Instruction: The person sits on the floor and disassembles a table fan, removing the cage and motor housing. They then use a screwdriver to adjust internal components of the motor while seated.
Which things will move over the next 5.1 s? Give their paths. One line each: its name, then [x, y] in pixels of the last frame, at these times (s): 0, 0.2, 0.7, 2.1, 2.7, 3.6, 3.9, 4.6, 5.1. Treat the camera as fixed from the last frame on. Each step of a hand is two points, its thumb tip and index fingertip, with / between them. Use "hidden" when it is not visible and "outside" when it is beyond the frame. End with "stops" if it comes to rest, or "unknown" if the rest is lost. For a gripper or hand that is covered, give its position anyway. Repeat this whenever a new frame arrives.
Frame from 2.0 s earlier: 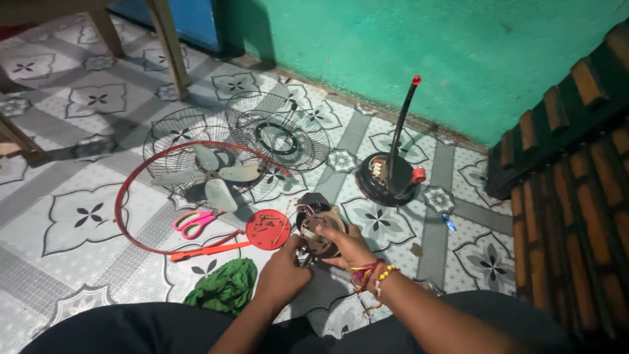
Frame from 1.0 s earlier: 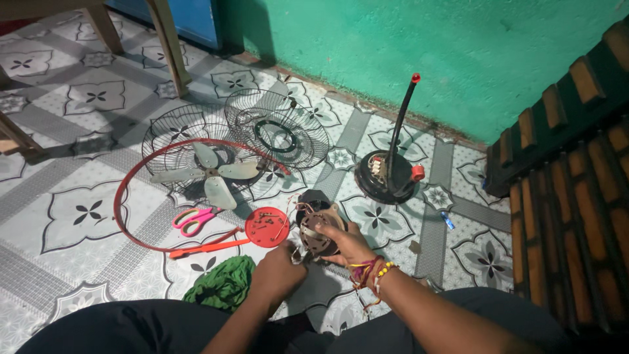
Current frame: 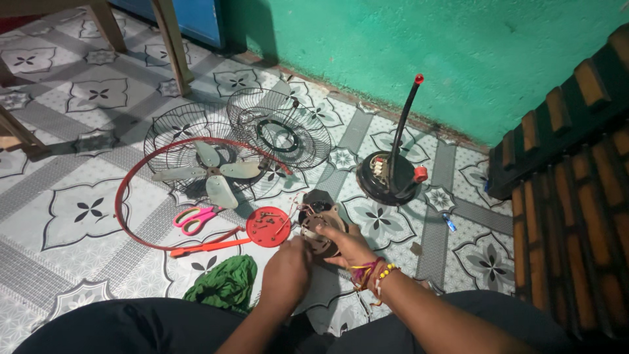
round metal fan motor: [321, 229] [324, 230] [327, 229] [321, 241] [328, 236] [319, 246] [321, 246] [334, 227] [331, 220]
left hand: [307, 250]/[301, 247] [288, 242]/[282, 253] [281, 238]/[270, 238] [296, 247]/[289, 232] [304, 248]/[299, 249] [300, 262]/[290, 257] [302, 259]/[294, 259] [312, 243]/[314, 256] [322, 239]/[332, 251]
right hand: [322, 226]/[335, 225] [323, 225]/[326, 224] [330, 222]/[324, 220] [321, 240]/[313, 238] [331, 227]/[324, 229] [321, 239]/[304, 241] [321, 240]/[306, 241] [341, 217]/[334, 220] [333, 218]/[327, 244]

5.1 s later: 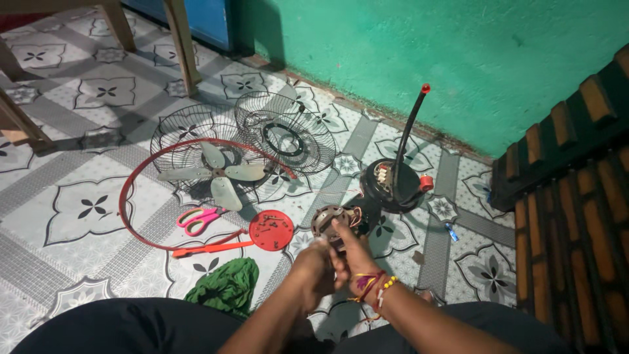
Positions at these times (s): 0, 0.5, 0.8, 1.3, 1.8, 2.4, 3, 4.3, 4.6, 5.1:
round metal fan motor: [335, 224] [334, 231] [329, 234] [329, 237] [327, 238] [335, 225] [333, 228] [327, 236] [327, 235] [332, 236]
left hand: [325, 243]/[335, 255] [311, 252]/[306, 254] [308, 250]/[307, 251] [299, 257]/[306, 257] [308, 257]/[305, 259] [313, 241]/[314, 255] [310, 252]/[311, 254] [308, 258]/[307, 259] [303, 258]/[307, 258] [311, 257]/[310, 262]
right hand: [337, 222]/[330, 248] [339, 223]/[330, 223] [334, 228]/[324, 226] [331, 231]/[316, 232] [327, 231]/[319, 232] [343, 219]/[333, 222] [339, 223]/[329, 221] [329, 231]/[326, 226] [330, 229]/[325, 224] [331, 230]/[330, 228]

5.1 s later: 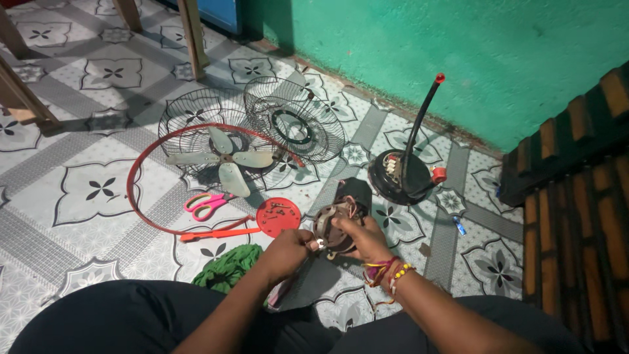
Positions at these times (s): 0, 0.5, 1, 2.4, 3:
round metal fan motor: [338, 225] [340, 218] [341, 215] [351, 211] [341, 205]
left hand: [316, 245]/[314, 251] [320, 238]/[322, 249] [323, 233]/[334, 242] [314, 234]/[311, 231] [328, 228]/[335, 243]
right hand: [337, 219]/[336, 217] [343, 212]/[341, 212] [338, 214]/[351, 208] [357, 205]/[352, 207] [341, 214]/[350, 201]

